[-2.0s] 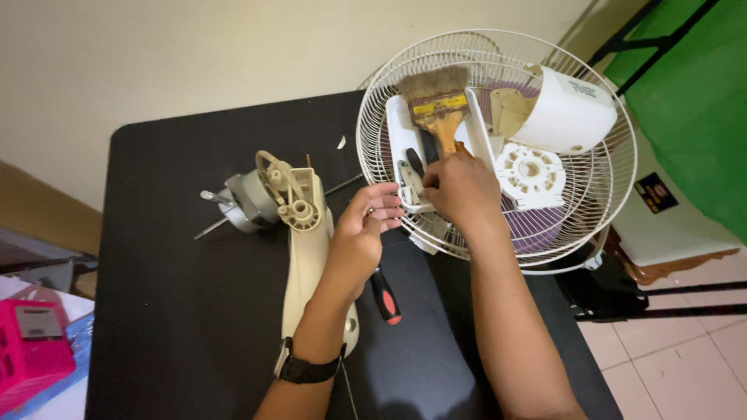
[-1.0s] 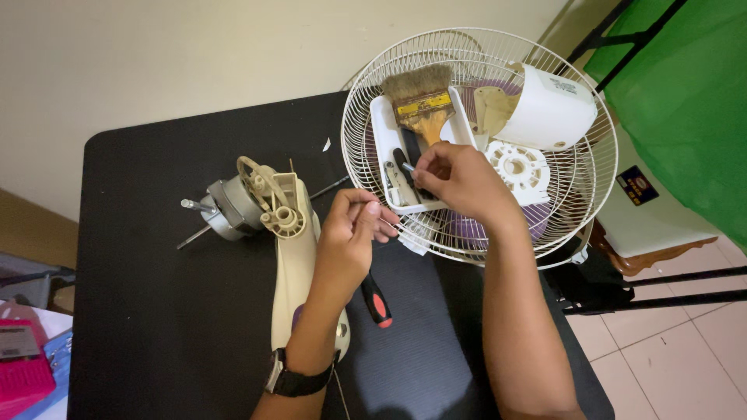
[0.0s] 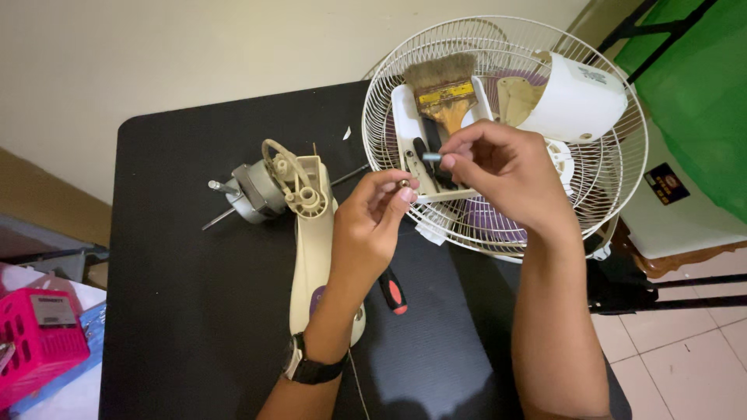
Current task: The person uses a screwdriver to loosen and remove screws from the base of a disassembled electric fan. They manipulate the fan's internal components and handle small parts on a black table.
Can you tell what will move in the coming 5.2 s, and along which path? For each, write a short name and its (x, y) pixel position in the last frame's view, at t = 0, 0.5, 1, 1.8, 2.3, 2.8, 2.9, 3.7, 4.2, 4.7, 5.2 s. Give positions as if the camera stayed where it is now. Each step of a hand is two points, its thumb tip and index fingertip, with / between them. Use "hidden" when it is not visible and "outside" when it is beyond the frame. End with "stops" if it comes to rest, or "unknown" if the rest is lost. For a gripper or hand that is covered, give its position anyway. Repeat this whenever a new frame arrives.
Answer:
silver metal bolt: (433, 156) (410, 184) stops
left hand: (407, 191)/(408, 177) (406, 195)/(395, 176) (398, 194)/(389, 179) (403, 193)/(397, 175) (405, 194)/(398, 179) (399, 188)/(399, 174) (399, 189)/(400, 176) (400, 191)/(395, 166) (405, 196)/(399, 177) (403, 192)/(400, 176) (402, 195)/(394, 170)
right hand: (445, 164)/(444, 152) (424, 185)/(423, 175) (416, 187)/(415, 174) (426, 184)/(424, 171) (425, 189)/(424, 176) (421, 187)/(419, 178) (422, 188)/(418, 179) (422, 185)/(416, 179) (422, 185)/(417, 178) (421, 180)/(417, 173) (421, 180)/(418, 172)

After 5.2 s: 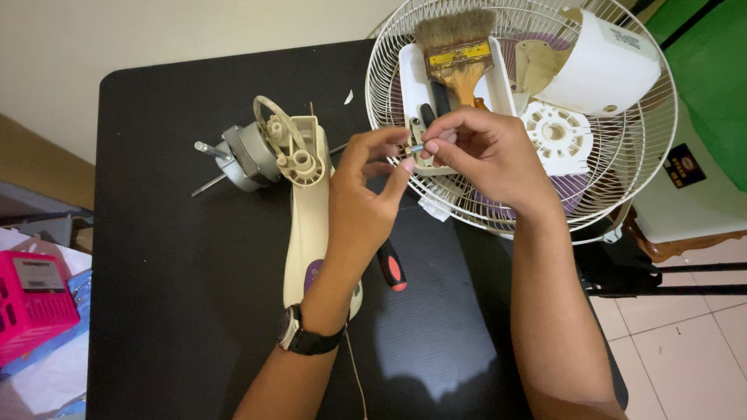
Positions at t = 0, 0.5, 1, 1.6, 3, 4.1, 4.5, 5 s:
silver metal bolt: (418, 148) (419, 148) (420, 147) (419, 149) (421, 149) (441, 140) (438, 147) hidden
left hand: (411, 162)/(404, 132) (413, 160)/(403, 137) (410, 153)/(401, 133) (415, 160)/(408, 139) (416, 159)/(405, 139) (409, 163)/(402, 142) (410, 164)/(403, 144) (416, 165)/(413, 145)
right hand: (432, 146)/(429, 137) (433, 146)/(430, 137) (433, 146)/(430, 137) (433, 148)/(430, 140) (430, 151)/(427, 143) (442, 152)/(449, 139) (438, 156)/(450, 141) (440, 141)/(447, 134)

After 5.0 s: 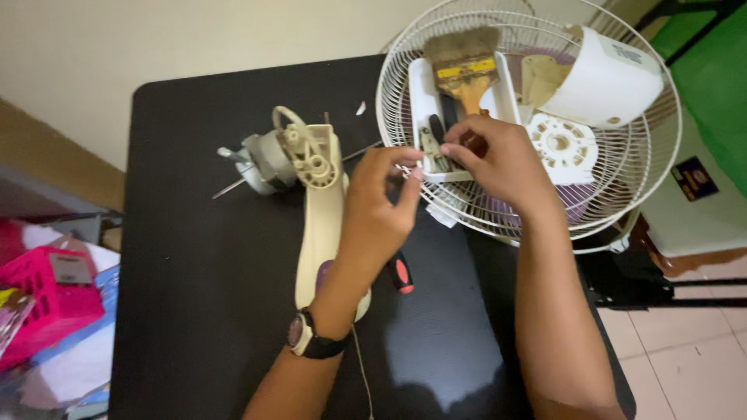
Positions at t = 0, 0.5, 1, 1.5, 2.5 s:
left hand: (420, 172)/(416, 153) (379, 206)/(376, 181) (330, 224)/(312, 163) (309, 192)/(311, 153) (312, 187)/(310, 140)
right hand: (444, 150)/(450, 143) (407, 171)/(410, 160) (335, 207)/(329, 140) (319, 201)/(319, 142) (316, 210)/(316, 138)

